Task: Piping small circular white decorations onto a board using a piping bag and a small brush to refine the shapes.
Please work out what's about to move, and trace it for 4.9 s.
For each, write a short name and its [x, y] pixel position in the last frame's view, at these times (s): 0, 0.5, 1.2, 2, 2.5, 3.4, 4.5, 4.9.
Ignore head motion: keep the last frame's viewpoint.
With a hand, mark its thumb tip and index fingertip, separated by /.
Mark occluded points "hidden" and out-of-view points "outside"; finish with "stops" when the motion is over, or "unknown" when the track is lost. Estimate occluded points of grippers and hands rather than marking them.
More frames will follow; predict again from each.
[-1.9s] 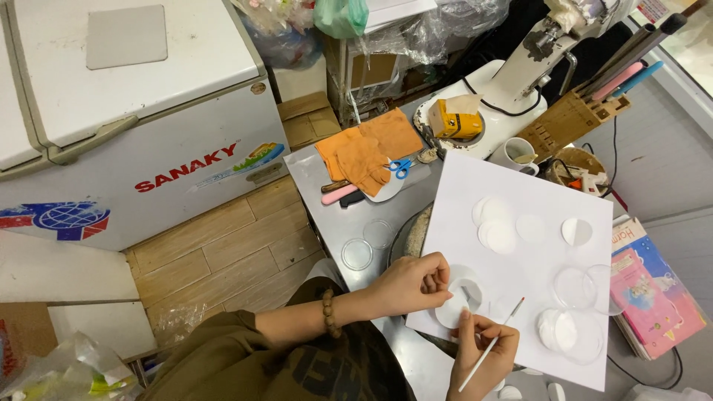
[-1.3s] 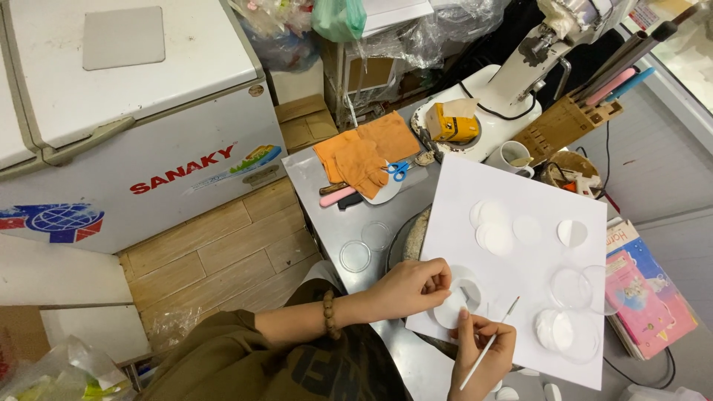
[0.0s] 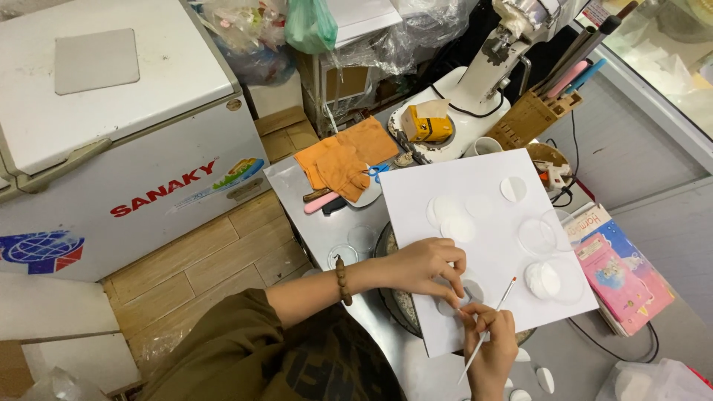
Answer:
thin white paintbrush: [486, 332] [509, 331] [604, 223] [530, 346] [531, 342] [513, 345] [550, 370] [485, 338]
white layered flower decoration: [462, 296] [467, 299] [460, 295] [464, 295] [463, 297] [452, 283] stops
white round petal disc: hidden hidden hidden hidden hidden [464, 232] [510, 326] [444, 304]
left hand: [453, 310]/[455, 301] [458, 306]/[456, 300] [451, 315]/[447, 303] [454, 321]/[452, 305] [454, 319]/[451, 306] [468, 253]/[473, 220] [438, 272]/[430, 268] [443, 293]/[427, 288]
right hand: [465, 312]/[480, 329] [484, 319]/[495, 323] [577, 216]/[583, 225] [493, 317]/[491, 316] [494, 315]/[488, 318] [509, 331]/[501, 318] [520, 331]/[544, 350] [455, 308]/[483, 322]

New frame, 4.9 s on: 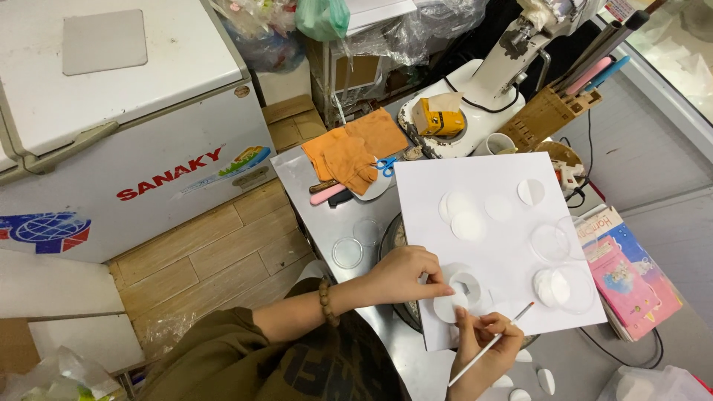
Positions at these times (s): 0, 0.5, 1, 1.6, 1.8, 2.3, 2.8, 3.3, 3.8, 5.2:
thin white paintbrush: [491, 343] [511, 352] [498, 342] [499, 343] [499, 342] [505, 344] [502, 346] [502, 346] [499, 344] [589, 226]
left hand: [450, 296]/[434, 290] [451, 284]/[434, 280] [451, 292]/[434, 286] [449, 294]/[433, 290] [449, 296]/[434, 291] [450, 296]/[453, 292] [457, 299]/[457, 297] [458, 308]/[453, 298] [456, 314]/[453, 303] [438, 269]/[435, 267]
right hand: [461, 311]/[489, 327] [494, 317]/[508, 330] [469, 307]/[496, 324] [467, 309]/[499, 323] [467, 310]/[499, 323] [473, 315]/[505, 325] [470, 314]/[500, 328] [471, 313]/[499, 326] [470, 312]/[496, 325] [563, 223]/[572, 225]

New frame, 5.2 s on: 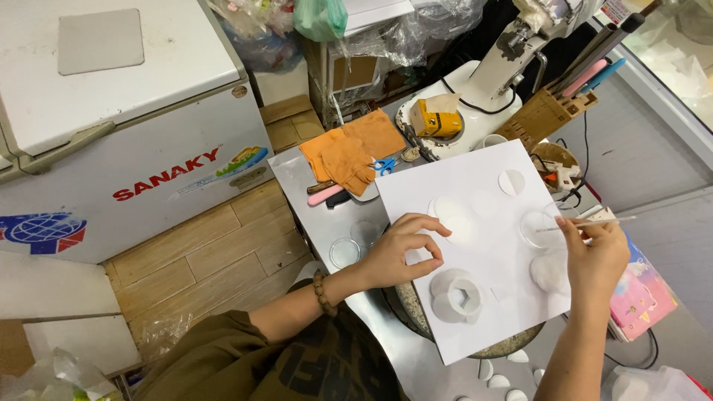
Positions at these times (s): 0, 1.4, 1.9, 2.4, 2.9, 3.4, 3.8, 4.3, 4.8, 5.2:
thin white paintbrush: [586, 224] [583, 365] [492, 339] stops
left hand: [437, 268]/[434, 266] [467, 329]/[480, 316] [437, 319]/[448, 290] [444, 323]/[448, 302] [458, 310]/[450, 295] [464, 294]/[451, 287] [464, 312]/[452, 298] [447, 309]/[446, 300] [450, 309]/[446, 303] [454, 307]/[446, 302]
right hand: [560, 221]/[570, 223] [583, 353]/[571, 350] [470, 320]/[484, 316] [467, 315]/[480, 315] [468, 317]/[476, 315] [466, 316]/[479, 314] [465, 315]/[483, 312] [467, 315]/[484, 312] [466, 315]/[483, 313] [463, 319]/[477, 315]

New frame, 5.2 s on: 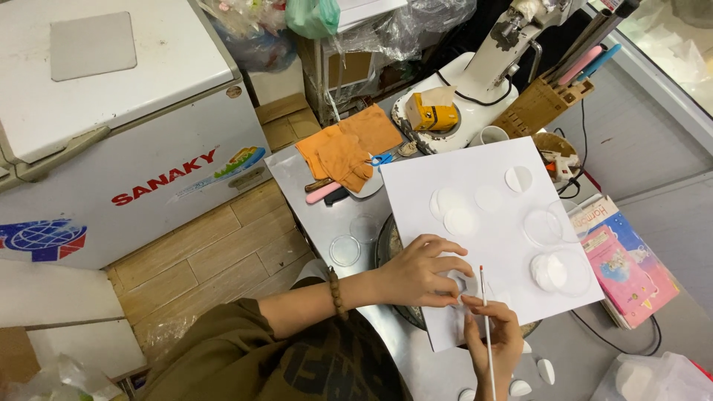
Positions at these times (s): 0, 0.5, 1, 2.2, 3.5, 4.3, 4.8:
thin white paintbrush: [488, 333] [486, 338] [489, 335] [574, 199] [533, 339] [486, 341] [484, 339]
white round petal disc: hidden hidden hidden hidden [498, 313] [452, 302] [450, 302]
left hand: [454, 301]/[446, 297] [448, 296]/[444, 289] [451, 303]/[447, 295] [461, 313]/[467, 253] [452, 288]/[455, 286] [449, 292]/[433, 286] [450, 290]/[431, 286]
right hand: [464, 314]/[477, 310] [467, 307]/[481, 318] [466, 308]/[482, 315] [547, 205]/[568, 211] [507, 315]/[516, 310] [468, 309]/[482, 331] [465, 305]/[479, 330]

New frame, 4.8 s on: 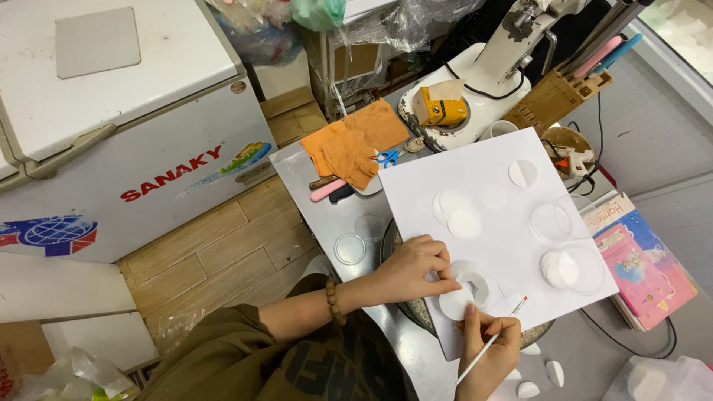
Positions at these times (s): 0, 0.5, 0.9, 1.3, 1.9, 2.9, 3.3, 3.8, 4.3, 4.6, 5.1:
thin white paintbrush: [491, 341] [493, 335] [491, 333] [537, 351] [505, 367] [518, 343] [534, 351] [518, 342] [506, 343] [522, 350] [503, 354]
white round petal disc: hidden hidden hidden hidden hidden hidden hidden hidden [463, 219] [474, 240] [464, 306]
left hand: [457, 291]/[437, 286] [459, 298]/[452, 286] [459, 300]/[453, 292] [458, 311]/[455, 303] [461, 309]/[450, 302] [460, 308]/[455, 301] [451, 300]/[451, 296] [451, 293]/[449, 284] [463, 244]/[471, 208] [473, 269]/[485, 225] [459, 307]/[463, 298]
right hand: [472, 305]/[486, 331] [471, 304]/[485, 329] [467, 307]/[479, 325] [534, 354]/[524, 314] [523, 352]/[486, 333] [509, 315]/[482, 312] [540, 339]/[511, 322] [516, 330]/[506, 313] [505, 331]/[496, 313] [522, 334]/[507, 322] [476, 319]/[495, 333]

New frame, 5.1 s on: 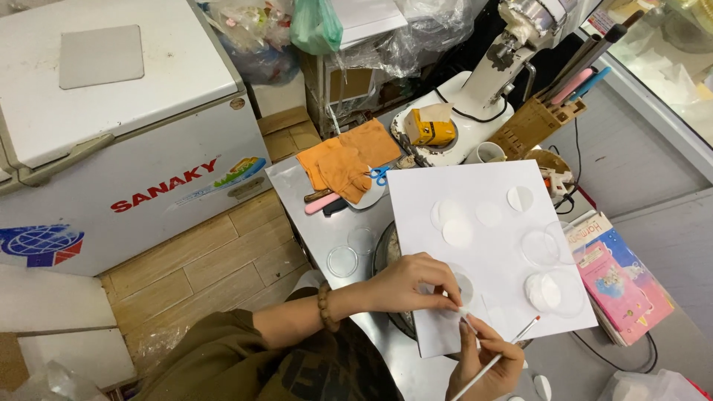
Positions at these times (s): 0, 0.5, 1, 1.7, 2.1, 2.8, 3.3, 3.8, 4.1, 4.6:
thin white paintbrush: [495, 360] [483, 355] [491, 361] [483, 337] [483, 336] [481, 333] [476, 326] [495, 331] [500, 333] [504, 332]
square white board: [487, 255] [487, 255] [487, 255] [487, 255] [487, 255] [487, 255] [485, 248] [478, 246] stops
white round petal disc: [457, 312] [450, 315] [451, 316] [445, 302] [445, 302] [446, 301] [447, 296] [455, 298] [457, 305] [461, 306]
left hand: [453, 311]/[456, 303] [439, 309]/[438, 303] [441, 318]/[439, 301] [443, 287]/[433, 278] [443, 286]/[432, 276] [448, 285]/[447, 279] [445, 290]/[446, 284] [451, 288]/[453, 284] [452, 297]/[459, 295] [453, 298]/[459, 297]
right hand: [468, 326]/[487, 339] [459, 324]/[474, 331] [458, 327]/[482, 338] [460, 303]/[480, 323] [461, 303]/[480, 322] [459, 301]/[477, 321] [457, 307]/[464, 311] [472, 316]/[480, 320] [476, 318]/[491, 324] [475, 316]/[496, 324]

